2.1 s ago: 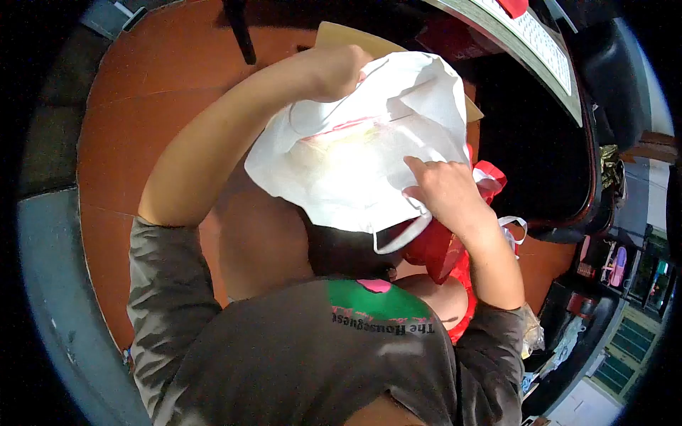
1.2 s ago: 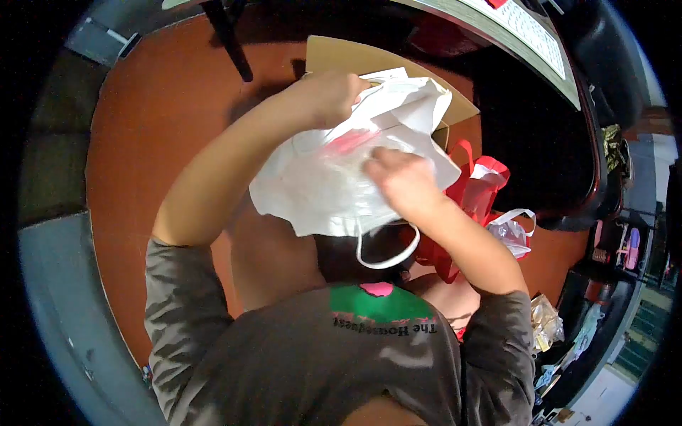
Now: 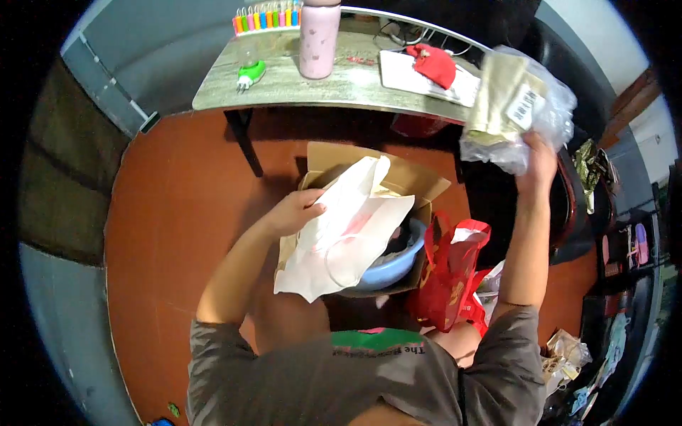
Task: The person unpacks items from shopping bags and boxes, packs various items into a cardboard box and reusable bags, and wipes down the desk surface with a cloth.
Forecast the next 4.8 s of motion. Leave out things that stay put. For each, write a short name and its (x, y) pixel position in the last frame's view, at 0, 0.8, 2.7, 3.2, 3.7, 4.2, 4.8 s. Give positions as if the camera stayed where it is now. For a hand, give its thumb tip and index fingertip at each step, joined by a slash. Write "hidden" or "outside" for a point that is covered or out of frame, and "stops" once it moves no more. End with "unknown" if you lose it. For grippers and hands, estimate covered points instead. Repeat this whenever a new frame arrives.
cream printed paper shopping bag: (341, 229) (340, 233) hidden (343, 218) (335, 212) (342, 233) (382, 220)
clear plastic bag with cream cloth: (516, 109) (406, 83) stops
left hand: (323, 209)/(331, 198) (309, 242)/(310, 206) unknown
right hand: (525, 133)/(522, 123) (396, 174)/(390, 162) unknown

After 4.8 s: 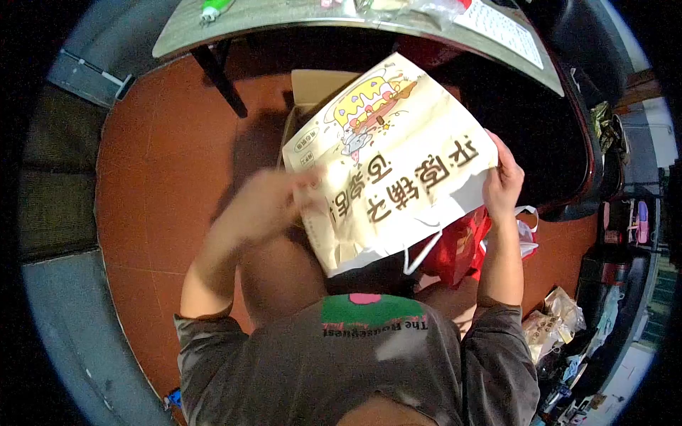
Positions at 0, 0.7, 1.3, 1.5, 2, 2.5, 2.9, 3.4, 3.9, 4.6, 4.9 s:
cream printed paper shopping bag: (389, 165) (352, 197) (352, 173) (364, 132) (375, 135) (393, 143) (381, 144) (327, 166) (409, 203) (373, 197) (358, 191)
left hand: (319, 204)/(320, 177) (294, 119)/(285, 89) (311, 88)/(304, 24) (330, 94)/(271, 24) (348, 206)/(352, 180) (344, 200)/(368, 170) (337, 229)/(365, 211) (273, 121)/(236, 83) (350, 209)/(383, 150) (344, 276)/(362, 199) (345, 286)/(363, 254)
right hand: (490, 162)/(486, 136) (452, 197)/(442, 147) (390, 100)/(388, 72) (433, 107)/(458, 54) (387, 209)/(383, 178) (412, 202)/(419, 168) (406, 229)/(401, 203) (411, 271)/(384, 257) (433, 244)/(470, 144) (408, 256)/(403, 227) (412, 271)/(424, 227)

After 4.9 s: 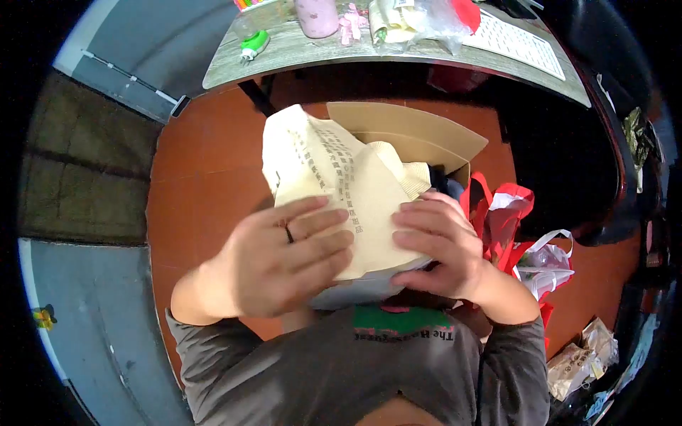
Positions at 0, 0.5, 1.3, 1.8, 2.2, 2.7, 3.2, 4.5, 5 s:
cream printed paper shopping bag: (343, 202) (357, 174) (346, 166) (356, 179) (358, 171) (345, 149) (355, 148) (376, 161) (384, 161)
left hand: (327, 277)/(341, 252) (374, 225)/(374, 190) (277, 184)/(292, 186) (279, 185)/(269, 163) (290, 172)/(297, 165) (387, 183)/(395, 169) (386, 179)/(390, 177) (320, 201)/(322, 163) (367, 154)/(379, 138)
right hand: (395, 276)/(400, 235) (443, 174)/(428, 157) (438, 204)/(427, 173) (440, 210)/(430, 185) (431, 197)/(434, 179) (417, 178)/(424, 148) (417, 195)/(419, 177) (447, 192)/(450, 184) (425, 177)/(460, 136)

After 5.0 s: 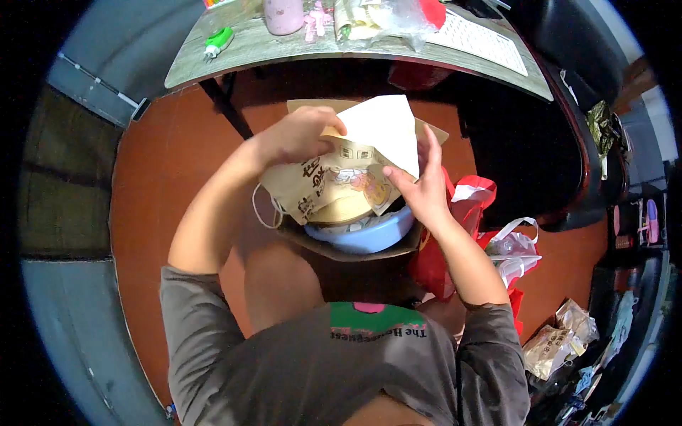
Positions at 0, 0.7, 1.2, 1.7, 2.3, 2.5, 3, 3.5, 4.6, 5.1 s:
cream printed paper shopping bag: (346, 154) (362, 158) (322, 197) (317, 166) (343, 169) (358, 159) (340, 166) (315, 134) (256, 142) (263, 149)
left hand: (330, 149)/(342, 132) (293, 210)/(326, 178) (346, 161)/(343, 144) (296, 125)/(310, 115) (300, 191)/(310, 150) (282, 170)/(300, 159) (251, 143)/(272, 141) (256, 144)/(256, 136) (234, 198)/(236, 185) (210, 195)/(202, 191)
right hand: (389, 169)/(423, 128) (416, 194)/(405, 153) (374, 229)/(362, 198) (361, 208)/(358, 183) (327, 217)/(311, 181) (339, 225)/(317, 188) (416, 136)/(414, 125) (388, 161)/(384, 151) (331, 189)/(328, 181) (322, 189)/(317, 184)

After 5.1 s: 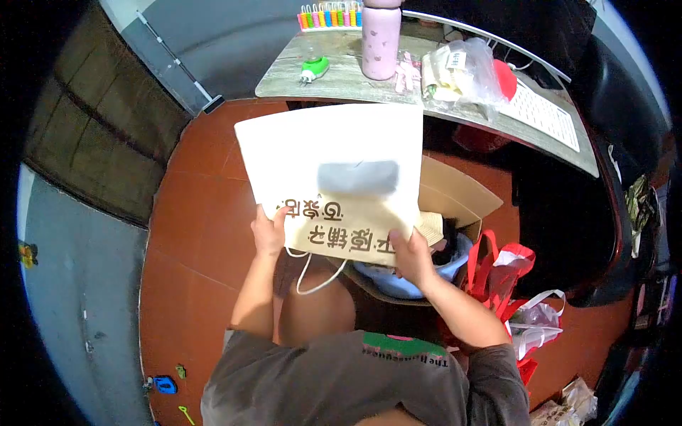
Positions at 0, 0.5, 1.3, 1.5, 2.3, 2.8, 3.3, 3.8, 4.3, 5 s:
cream printed paper shopping bag: (336, 181) (229, 143) (291, 85) (306, 77) stops
green plug-in mosquito repeller: (314, 68) (314, 68) (335, 44) (334, 56) (423, 49) (410, 50) stops
left hand: (280, 209)/(273, 203) (196, 200)/(201, 193) (231, 97)/(239, 99) (246, 83)/(248, 84) (258, 96)/(260, 86) (345, 185)/(349, 179) (387, 240)/(392, 233) (388, 257)/(392, 251) stops
right hand: (392, 232)/(387, 226) (348, 128)/(350, 113) (334, 70)/(336, 65) (337, 83)/(341, 78) (422, 78)/(420, 64) (504, 92)/(497, 78) (437, 102)/(444, 99) (440, 100)/(451, 93) (443, 97)/(446, 89) (439, 86)/(442, 77)

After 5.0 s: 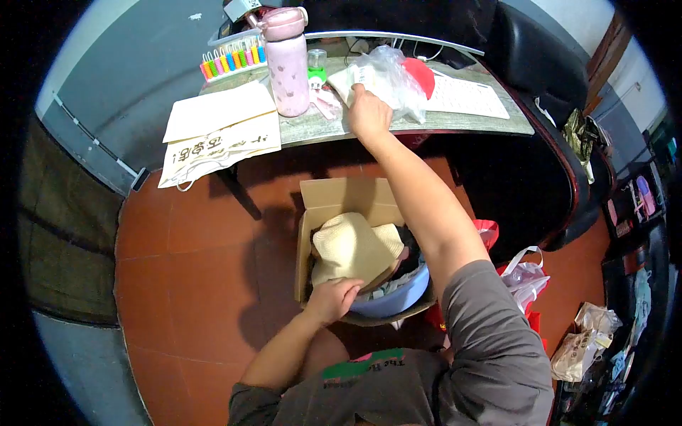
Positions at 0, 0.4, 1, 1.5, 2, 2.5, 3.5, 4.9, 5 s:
cream straw hat: (354, 250) (354, 250) (354, 250) (352, 249) (351, 235) (344, 220) (359, 254) (590, 247) (604, 262)
blue plastic basin with clothes: (389, 290) (389, 290) (389, 290) (386, 288) (374, 287) (373, 285) (397, 306) (531, 283) (557, 296)
left hand: (357, 291)/(361, 283) (350, 291)/(353, 284) (337, 292)/(336, 279) (355, 293)/(360, 260) (334, 259)/(327, 248) (343, 236)/(337, 232) (387, 300)/(388, 292) (536, 336)/(548, 324) (507, 333)/(517, 323)
right hand: (356, 103)/(358, 93) (361, 153)/(363, 129) (392, 254)/(374, 241) (413, 246)/(413, 230) (412, 268)/(420, 272) (410, 272)/(407, 287) (433, 300)/(432, 300) (576, 325)/(573, 320) (581, 337)/(579, 334)

